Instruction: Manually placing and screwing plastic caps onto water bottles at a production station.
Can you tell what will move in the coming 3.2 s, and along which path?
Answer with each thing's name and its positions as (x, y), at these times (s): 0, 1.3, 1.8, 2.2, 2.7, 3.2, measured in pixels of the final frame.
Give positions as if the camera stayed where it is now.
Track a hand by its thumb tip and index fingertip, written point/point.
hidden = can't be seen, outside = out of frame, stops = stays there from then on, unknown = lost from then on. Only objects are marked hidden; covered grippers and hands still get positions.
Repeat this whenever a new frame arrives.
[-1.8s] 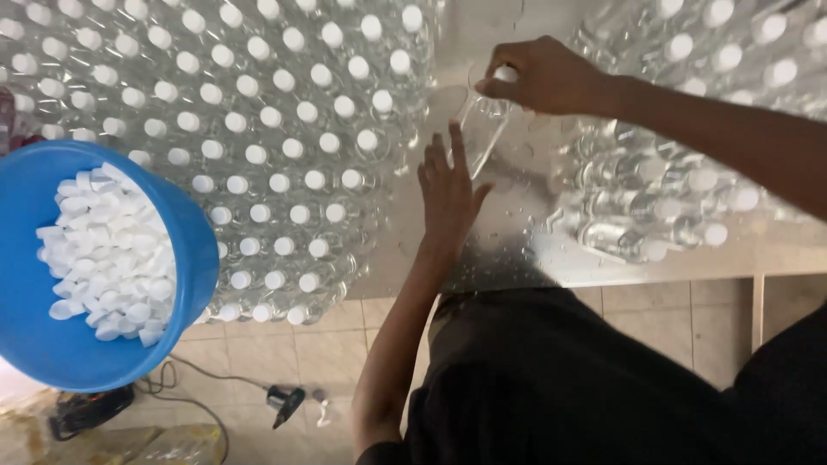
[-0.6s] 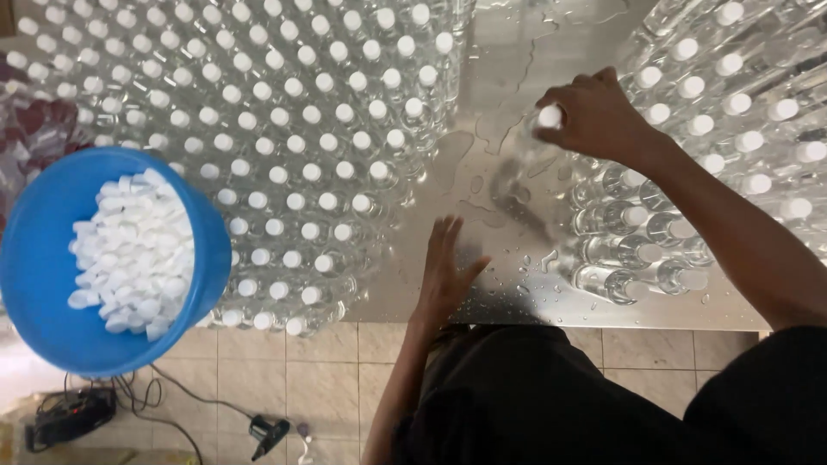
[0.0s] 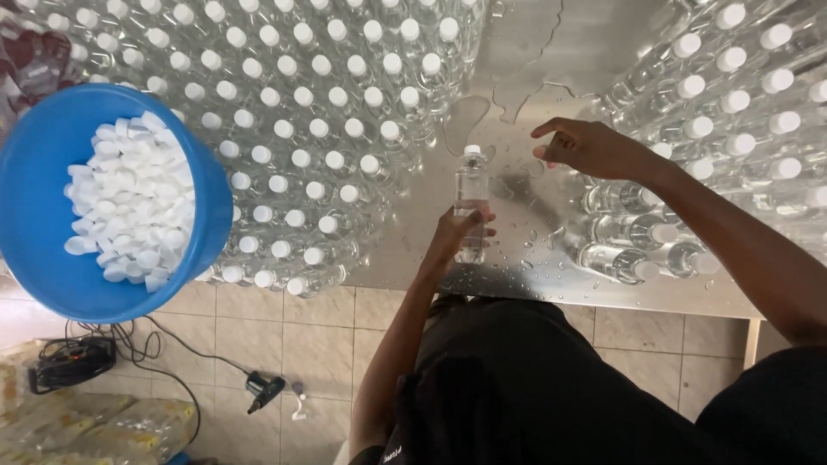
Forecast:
clear water bottle with white cap: (472, 204) (461, 248) (469, 311) (504, 194) (504, 223) (520, 197)
left hand: (485, 209)/(482, 203) (466, 276)/(476, 246) (442, 326)/(502, 316) (489, 216)/(484, 176) (509, 252)/(523, 229) (510, 221)/(505, 187)
right hand: (538, 153)/(535, 139) (513, 204)/(481, 189) (524, 286)/(531, 254) (540, 142)/(557, 169) (562, 177)/(544, 153) (550, 147)/(567, 161)

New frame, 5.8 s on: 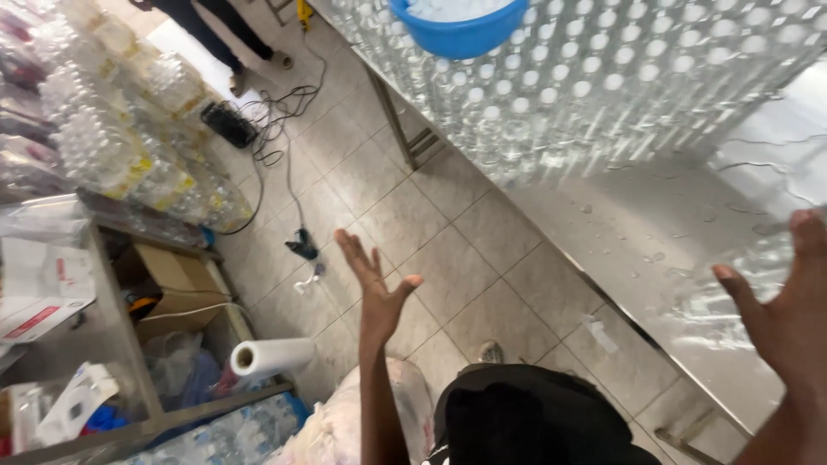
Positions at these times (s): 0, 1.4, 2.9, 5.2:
left hand: (419, 274)/(334, 235) (538, 278)/(437, 236) (515, 288)/(407, 251) unknown

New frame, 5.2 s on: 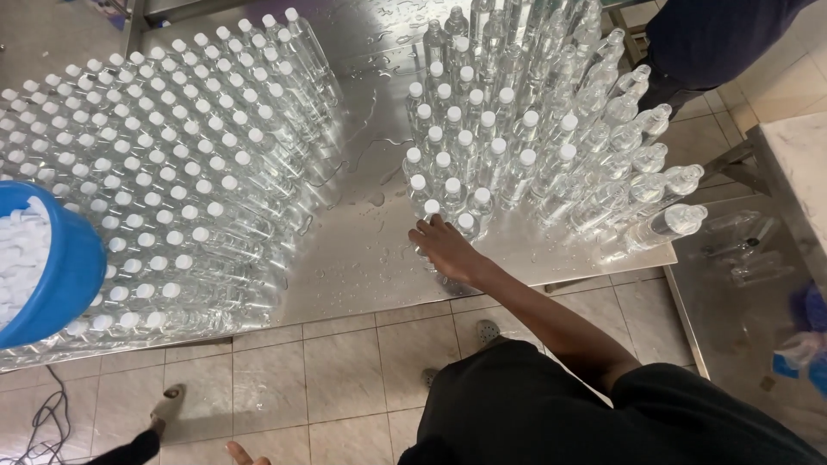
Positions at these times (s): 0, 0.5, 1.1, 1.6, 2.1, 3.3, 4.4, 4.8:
right hand: (435, 252)/(415, 242) (433, 253)/(416, 243) (435, 257)/(416, 240) (441, 255)/(424, 234) (435, 256)/(422, 229) stops

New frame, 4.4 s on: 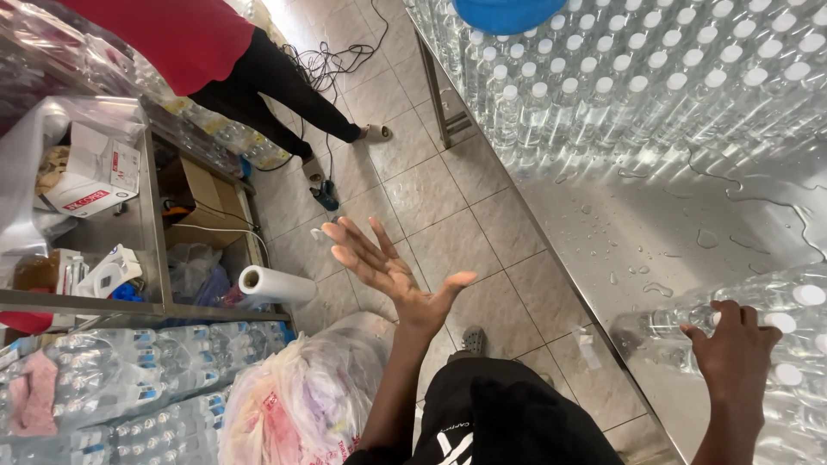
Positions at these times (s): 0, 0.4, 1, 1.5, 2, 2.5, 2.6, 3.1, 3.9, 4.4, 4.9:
clear water bottle with white cap: (681, 320) (681, 320) (681, 320) (681, 320) (681, 320) (671, 291) (676, 274) (621, 221) (632, 227) (645, 215) (635, 225)
left hand: (476, 280)/(338, 254) (490, 285)/(356, 255) (483, 271)/(364, 243) (513, 274)/(401, 239) (548, 286)/(445, 245) (636, 298)/(624, 226) (641, 303)/(656, 229) (650, 223)/(632, 227) (656, 219)/(644, 227) (658, 215)/(657, 228) (642, 229)/(652, 234)
right hand: (686, 326)/(720, 306) (686, 326)/(720, 305) (685, 327)/(720, 307) (685, 326)/(720, 296) (676, 334)/(704, 301) (658, 297)/(726, 255) (660, 285)/(724, 233) (693, 227)/(742, 219) (701, 206)/(710, 199) (726, 175)/(710, 163) (712, 187)/(694, 185)

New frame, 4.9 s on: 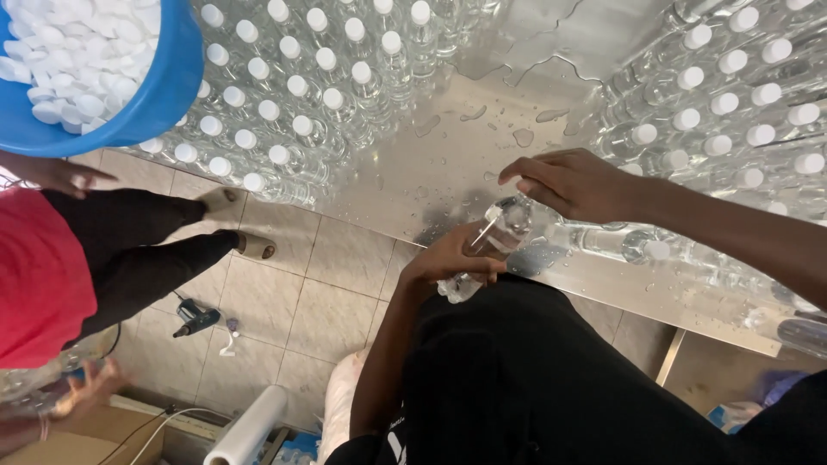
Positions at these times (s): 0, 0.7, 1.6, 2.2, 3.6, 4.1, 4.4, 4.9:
clear water bottle with white cap: (488, 243) (462, 210) (497, 259) (519, 200) hidden hidden hidden hidden
clear water bottle with white cap: hidden hidden hidden hidden hidden (600, 147) (552, 172) (487, 182)
left hand: (502, 268)/(509, 249) (469, 206)/(479, 205) (475, 273)/(535, 236) (545, 213)/(526, 200) (514, 209)/(476, 160) (522, 230)/(500, 183) (550, 226)/(518, 163) (520, 185)/(502, 188)
right hand: (522, 185)/(504, 179) (551, 163)/(539, 142) (546, 240)/(546, 210) (567, 128)/(563, 150) outside (609, 142)/(627, 130) (569, 165)/(577, 147) (564, 134)/(560, 120)

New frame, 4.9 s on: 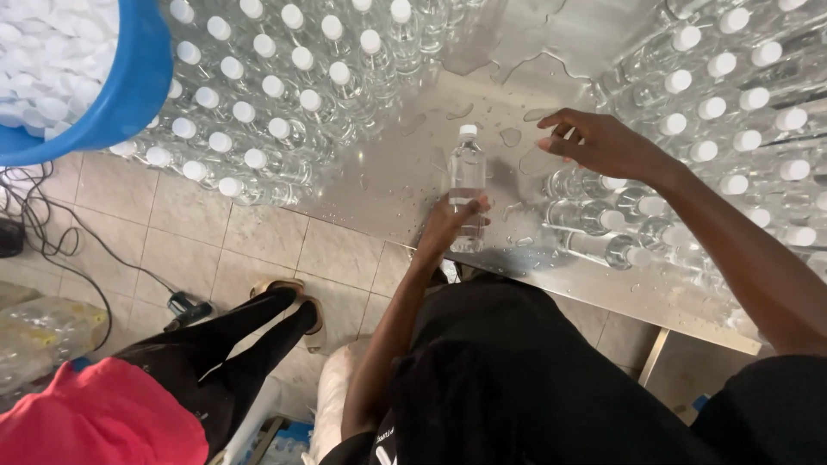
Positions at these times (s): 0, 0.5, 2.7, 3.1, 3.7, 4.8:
clear water bottle with white cap: (468, 189) (486, 202) hidden hidden hidden hidden
clear water bottle with white cap: hidden hidden hidden hidden (529, 209) (478, 204)
left hand: (500, 194)/(484, 193) (501, 222)/(494, 203) (516, 237)/(479, 185) (501, 246)/(479, 202) (531, 247)/(509, 186) (492, 235)/(486, 205)
right hand: (545, 142)/(542, 126) (514, 143)/(499, 128) unknown

